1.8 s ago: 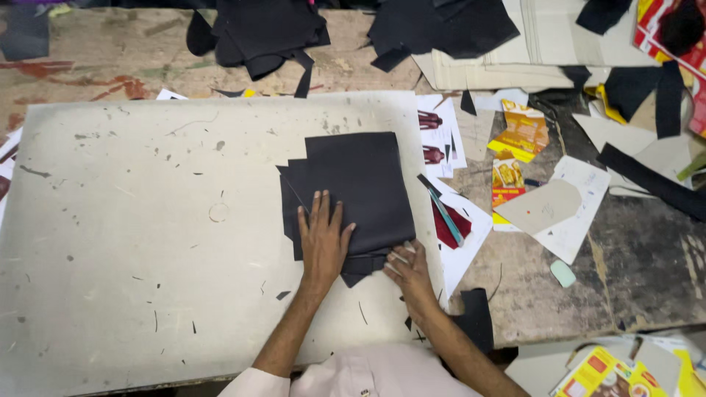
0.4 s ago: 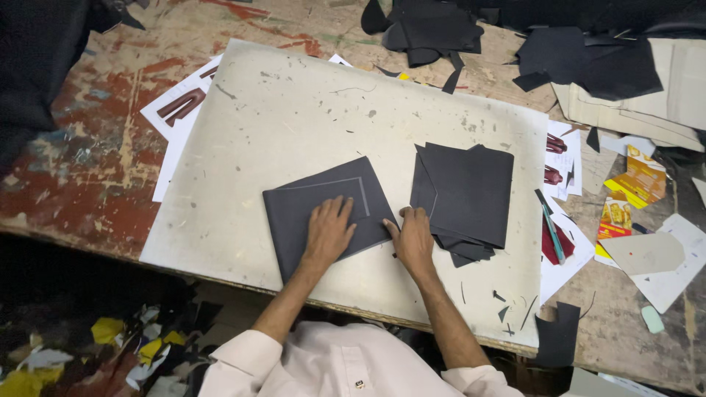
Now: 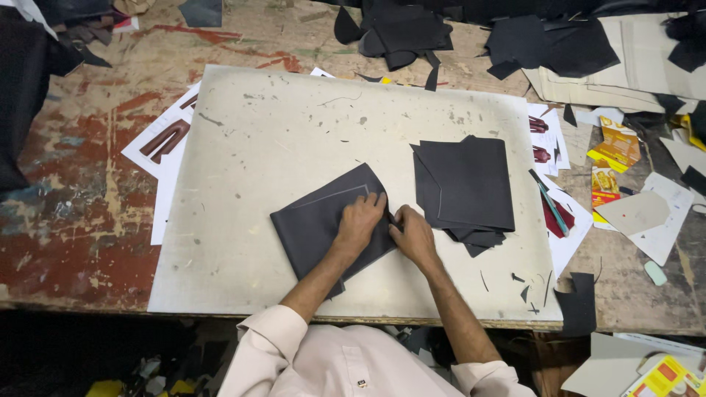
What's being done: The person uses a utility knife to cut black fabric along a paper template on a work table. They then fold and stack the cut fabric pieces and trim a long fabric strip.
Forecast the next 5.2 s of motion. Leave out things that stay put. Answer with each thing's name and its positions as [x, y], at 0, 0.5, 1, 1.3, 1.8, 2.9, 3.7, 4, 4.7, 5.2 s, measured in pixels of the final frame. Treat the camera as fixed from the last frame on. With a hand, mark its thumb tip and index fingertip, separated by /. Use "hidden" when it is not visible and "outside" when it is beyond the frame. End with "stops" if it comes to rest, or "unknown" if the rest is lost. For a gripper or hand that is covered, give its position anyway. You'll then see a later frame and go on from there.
long black fabric panel: [329, 226] [338, 179] [338, 176] [336, 183] [340, 184] [335, 187] [341, 150] [332, 170] [344, 130] [345, 125]
stack of black fabric pieces: [463, 192] [463, 192] [463, 192] [463, 192] [467, 185] [459, 183] [371, 211] [367, 117] [332, 186] [333, 174]
left hand: [367, 217]/[378, 196] [256, 276]/[257, 240] [310, 280]/[311, 266] [304, 289]/[288, 263] [303, 282]/[279, 254] [300, 278]/[292, 269] [301, 227]/[315, 229] [318, 205]/[317, 200] [329, 234]/[289, 222] [321, 190]/[334, 173]
right hand: [390, 225]/[398, 217] [406, 112]/[407, 100] [334, 214]/[328, 204] [426, 212]/[441, 194] [481, 200]/[512, 204] [475, 190]/[472, 190] [402, 196]/[396, 186] [389, 173]/[379, 146] [347, 226]/[338, 188] [351, 187]/[348, 151]

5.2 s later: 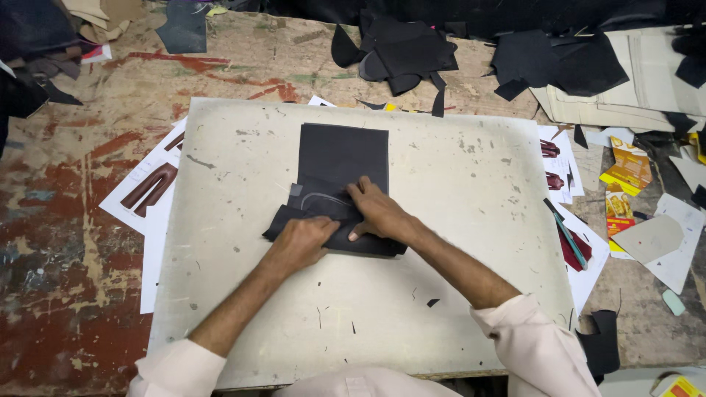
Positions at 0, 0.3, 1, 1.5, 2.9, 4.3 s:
long black fabric panel: [344, 171] [346, 176] [340, 159] [338, 151] [328, 154] [565, 209]
stack of black fabric pieces: [334, 223] [342, 219] [339, 193] [340, 177] hidden hidden
left hand: [322, 242]/[335, 223] [329, 234]/[341, 190] [336, 230]/[349, 156] [337, 215]/[352, 137] [361, 172]/[318, 175] [597, 293]/[558, 251]
right hand: [356, 238]/[348, 198] [330, 263]/[341, 213] [342, 221]/[345, 175] [343, 208]/[356, 172] [354, 179]/[367, 158] [616, 229]/[647, 210]

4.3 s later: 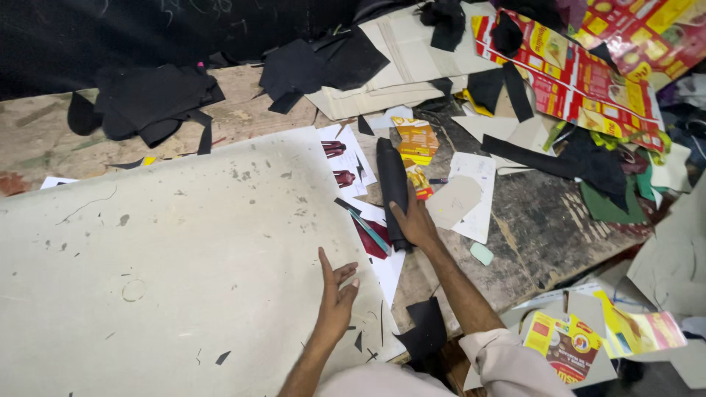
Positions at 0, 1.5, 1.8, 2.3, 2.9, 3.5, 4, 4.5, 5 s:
long black fabric panel: hidden hidden hidden [213, 252] [215, 264] [63, 369] [67, 390] outside outside
pile of black fabric pieces: [154, 99] [97, 73] [125, 162] [247, 255] stops
curved black fabric scrap: [82, 115] [48, 92] [27, 185] [284, 195] [292, 198] stops
left hand: [356, 276]/[320, 246] [225, 267]/[207, 255] [143, 202]/[91, 208] [269, 261]/[258, 231] [273, 219]/[228, 191] outside outside outside outside
right hand: [391, 203]/[414, 177] [136, 80]/[102, 60] [150, 156]/[111, 137] [281, 291]/[274, 286] [321, 350]/[308, 340] [265, 361]/[250, 348] outside/[124, 372] outside [91, 325]/[55, 327]

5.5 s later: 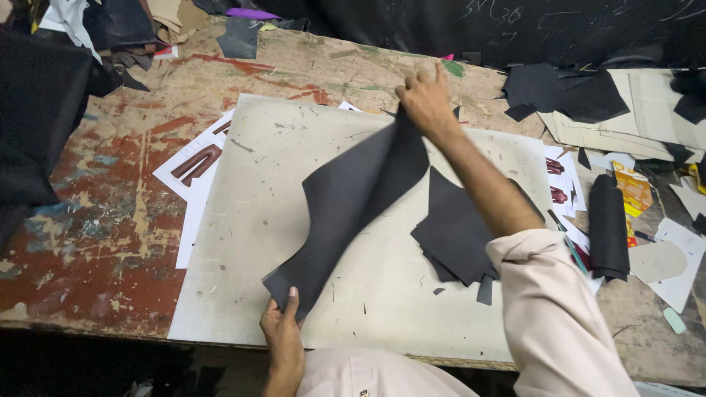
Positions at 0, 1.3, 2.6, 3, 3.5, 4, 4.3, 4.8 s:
long black fabric panel: [351, 204] [344, 222] [353, 213] stops
pile of black fabric pieces: [458, 234] [458, 234] [470, 235] [473, 232] [481, 238] [478, 243] [471, 241] [483, 239]
curved black fabric scrap: [529, 215] [529, 215] [528, 205] [693, 203] [690, 270] stops
left hand: [294, 292]/[298, 288] [307, 313]/[263, 297] [491, 257]/[494, 240] [491, 254]/[492, 234] [500, 242]/[494, 216] [496, 241]/[496, 216] [492, 245]/[490, 220] [465, 243]/[462, 218]
right hand: [413, 108]/[402, 99] [530, 313]/[527, 306] [569, 210]/[564, 203] [686, 222]/[682, 221] [638, 285]/[626, 283] [520, 277]/[511, 278] [490, 257]/[497, 251] [490, 259]/[504, 255]

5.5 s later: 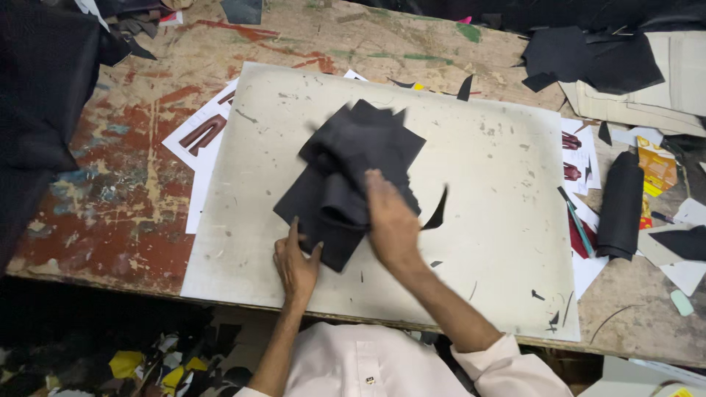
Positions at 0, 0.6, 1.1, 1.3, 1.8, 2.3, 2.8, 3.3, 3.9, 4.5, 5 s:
long black fabric panel: [325, 215] [365, 157] [373, 151] [372, 153] [374, 148] [375, 144] [379, 148] [383, 143] [384, 136] [389, 127] [379, 151]
pile of black fabric pieces: [359, 160] [328, 208] [337, 196] [338, 198] [349, 191] [352, 176] [361, 178] [372, 168] [377, 152] hidden hidden
left hand: [319, 250]/[295, 226] [313, 243]/[268, 219] [325, 226]/[350, 208] [335, 210]/[364, 189] [337, 195]/[375, 150] [345, 200]/[380, 157] [348, 193]/[392, 144] [357, 179]/[403, 136] [357, 162]/[408, 108] [390, 152]/[363, 130] [386, 146]/[349, 132]
right hand: [384, 217]/[378, 182] [325, 263]/[328, 219] [351, 214]/[361, 205] [350, 208]/[364, 184] [336, 212]/[354, 182] [346, 202]/[369, 175] [364, 201]/[379, 167] [370, 188]/[388, 164] [356, 174]/[384, 136] [387, 134]/[405, 117] [372, 159]/[392, 140]

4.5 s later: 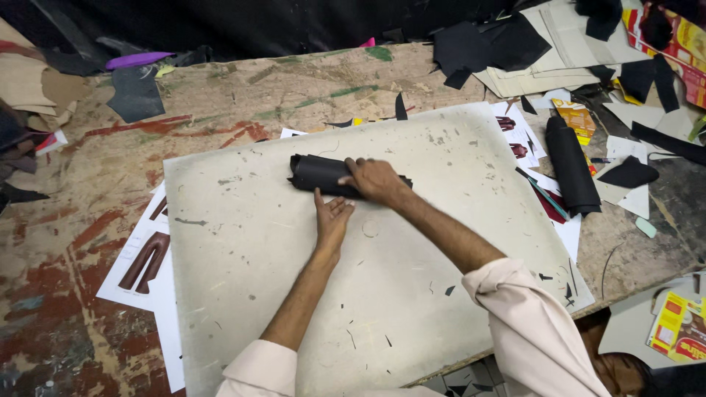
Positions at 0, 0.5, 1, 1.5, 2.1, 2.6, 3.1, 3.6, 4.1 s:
long black fabric panel: [340, 176] [342, 204] [398, 220] [493, 195] [531, 247] [553, 246] [622, 222] [584, 226] [574, 228]
left hand: [354, 204]/[316, 190] [352, 205]/[306, 201] [426, 235]/[420, 207] [555, 193]/[548, 183] [626, 254]/[585, 206] [658, 270]/[616, 233] [644, 263]/[597, 219] [597, 279]/[559, 241] [591, 279]/[558, 245]
right hand: [343, 187]/[352, 163] [341, 220]/[350, 191] [470, 262]/[433, 249] [547, 272]/[532, 278] [667, 313]/[675, 277] [634, 287]/[660, 247] [692, 226]/outside [641, 220]/[652, 197] [647, 225]/[638, 208]

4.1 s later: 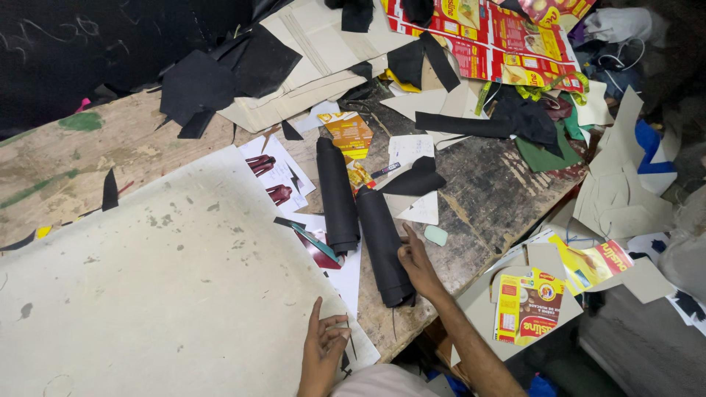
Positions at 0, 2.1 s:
crumpled black fabric scrap: [417, 10] [313, 55]
right hand: [400, 249]/[405, 224] [315, 130]/[309, 89]

